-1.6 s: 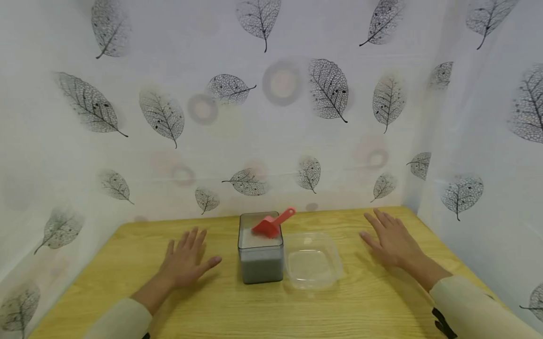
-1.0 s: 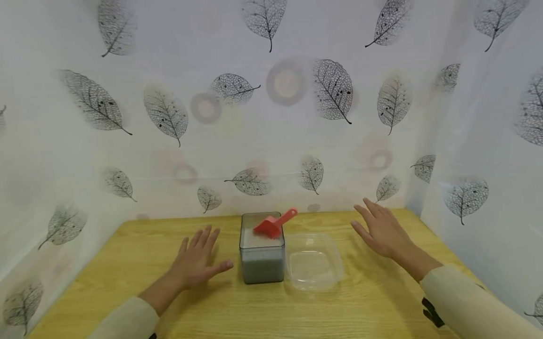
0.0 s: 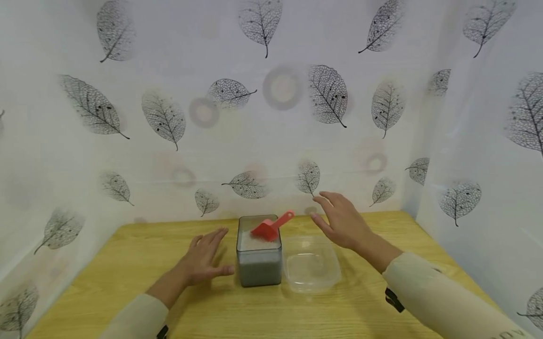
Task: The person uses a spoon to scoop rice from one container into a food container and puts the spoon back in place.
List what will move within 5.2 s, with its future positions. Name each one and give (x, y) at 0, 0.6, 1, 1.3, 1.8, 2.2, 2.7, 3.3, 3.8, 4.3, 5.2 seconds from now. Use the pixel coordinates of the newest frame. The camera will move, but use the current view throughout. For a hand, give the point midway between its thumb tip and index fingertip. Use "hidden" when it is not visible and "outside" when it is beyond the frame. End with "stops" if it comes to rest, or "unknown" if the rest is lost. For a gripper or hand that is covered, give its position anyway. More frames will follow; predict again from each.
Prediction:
left hand: (230, 248) (243, 247) (247, 244) (249, 244) (250, 246) (251, 247) (252, 248) (251, 249) (253, 249) (254, 252) (254, 254)
right hand: (312, 208) (286, 211) (283, 218) (282, 219) (278, 221) (276, 226) (275, 227) (277, 226) (282, 224) (282, 229) (290, 225)

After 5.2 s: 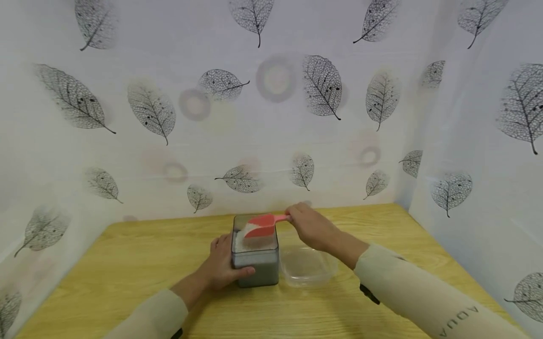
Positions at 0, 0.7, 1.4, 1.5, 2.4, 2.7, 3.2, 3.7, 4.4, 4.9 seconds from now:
red plastic scoop: (266, 224) (288, 210) (308, 229) (308, 231) (315, 232) (317, 231) (309, 215) (285, 207) (263, 233) (260, 238)
right hand: (286, 220) (310, 207) (329, 226) (328, 226) (331, 227) (333, 226) (326, 210) (304, 200) (276, 219) (272, 233)

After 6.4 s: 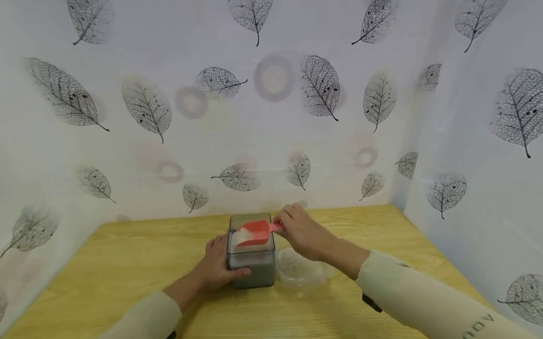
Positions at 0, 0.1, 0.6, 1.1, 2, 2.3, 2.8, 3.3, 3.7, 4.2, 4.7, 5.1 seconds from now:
red plastic scoop: (259, 232) (260, 228) (277, 215) (300, 217) (329, 234) (330, 234) (333, 229) (329, 227) (315, 215) (278, 221) (260, 226) (254, 234)
right hand: (274, 229) (278, 226) (295, 214) (320, 218) (346, 233) (346, 232) (349, 228) (344, 225) (332, 214) (294, 214) (270, 217) (263, 224)

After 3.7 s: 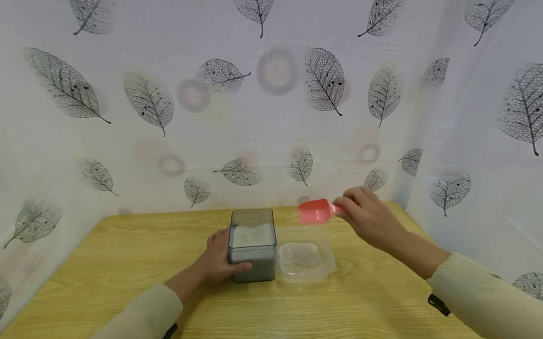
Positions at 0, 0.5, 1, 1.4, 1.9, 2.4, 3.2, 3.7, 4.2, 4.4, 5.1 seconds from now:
red plastic scoop: (317, 211) (280, 217) (262, 221) (256, 229) (253, 231) (253, 231) (251, 229) (253, 229) (253, 224) (254, 224) (265, 214)
right hand: (335, 211) (296, 210) (272, 213) (265, 219) (260, 225) (260, 225) (260, 219) (262, 221) (263, 215) (266, 219) (282, 212)

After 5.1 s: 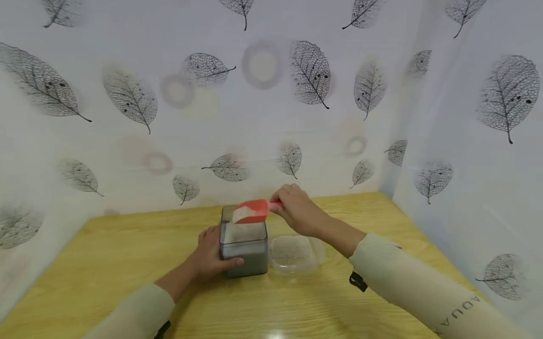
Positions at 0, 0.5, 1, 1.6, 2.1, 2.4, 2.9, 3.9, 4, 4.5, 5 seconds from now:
red plastic scoop: (255, 210) (282, 207) (297, 227) (300, 244) (300, 246) (303, 246) (308, 234) (259, 215) (257, 217) (256, 228) (255, 232)
right hand: (271, 207) (298, 207) (311, 226) (312, 240) (312, 242) (313, 240) (317, 229) (263, 202) (259, 204) (254, 216) (257, 223)

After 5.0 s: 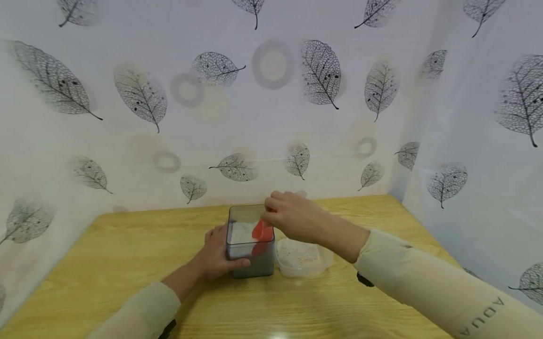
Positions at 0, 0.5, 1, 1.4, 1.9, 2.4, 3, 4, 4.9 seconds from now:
red plastic scoop: (263, 233) (263, 233) (263, 233) (263, 231) (262, 230) (261, 227) (279, 207) (330, 236) (329, 238)
right hand: (266, 223) (275, 226) (282, 228) (287, 229) (289, 231) (289, 229) (308, 211) (356, 231) (349, 228)

